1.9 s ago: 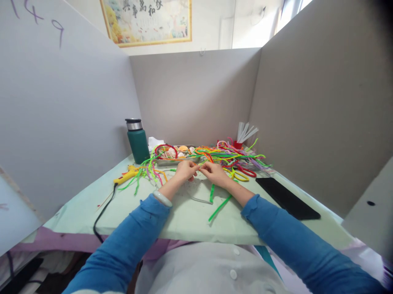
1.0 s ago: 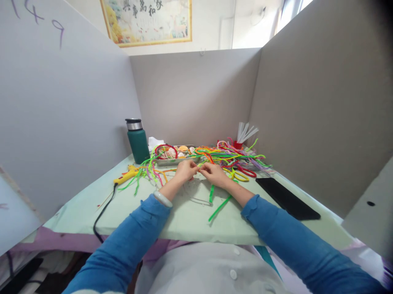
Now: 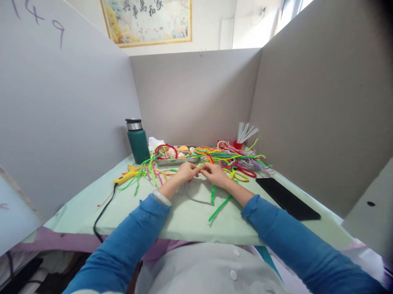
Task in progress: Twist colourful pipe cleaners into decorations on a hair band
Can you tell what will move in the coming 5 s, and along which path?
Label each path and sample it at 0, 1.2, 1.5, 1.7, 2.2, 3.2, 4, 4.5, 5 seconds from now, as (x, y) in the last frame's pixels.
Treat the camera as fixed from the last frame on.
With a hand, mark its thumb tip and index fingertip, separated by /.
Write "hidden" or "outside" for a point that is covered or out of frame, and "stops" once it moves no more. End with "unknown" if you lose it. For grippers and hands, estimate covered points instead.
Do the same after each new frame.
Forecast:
orange pipe cleaner: (184, 171) (184, 173) (184, 173) (184, 173) (184, 171) (185, 170) (190, 180) (189, 180) (187, 187)
left hand: (202, 168)/(198, 176) (201, 171)/(199, 177) (201, 172)/(200, 177) (201, 172)/(202, 173) (200, 170)/(201, 169) (201, 170)/(200, 173) (203, 170)/(198, 175) (204, 169)/(199, 173) (202, 169)/(199, 172)

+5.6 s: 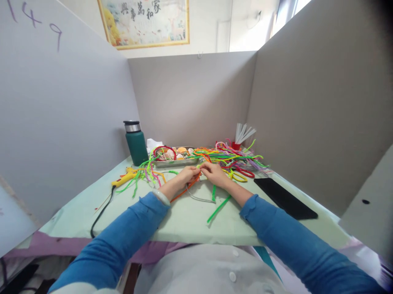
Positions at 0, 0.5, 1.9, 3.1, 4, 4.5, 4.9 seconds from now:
orange pipe cleaner: (186, 189) (186, 188) (188, 183) (182, 169) stops

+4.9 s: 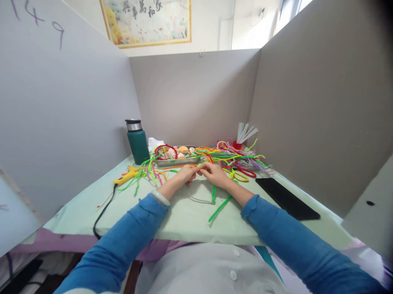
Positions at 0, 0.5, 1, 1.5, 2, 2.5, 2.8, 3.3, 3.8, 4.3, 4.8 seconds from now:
orange pipe cleaner: (182, 167) (182, 164) (183, 167) (184, 169) (184, 170) (185, 171) (185, 172) (185, 174) stops
left hand: (201, 168)/(196, 175) (201, 167)/(198, 173) (200, 168)/(198, 174) (200, 167)/(196, 169) (199, 168)/(200, 169) (199, 170)/(201, 168) (199, 170)/(201, 170) (199, 170)/(199, 170) stops

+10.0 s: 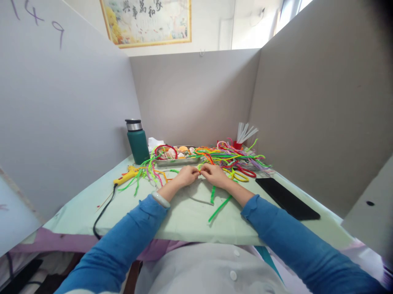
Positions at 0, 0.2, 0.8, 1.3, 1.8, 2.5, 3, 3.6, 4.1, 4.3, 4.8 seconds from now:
left hand: (199, 174)/(200, 178) (199, 174)/(199, 178) (199, 174)/(198, 180) (200, 172)/(200, 174) (200, 170)/(200, 169) (198, 170)/(199, 170) (198, 170)/(199, 172) (200, 171)/(199, 174) stops

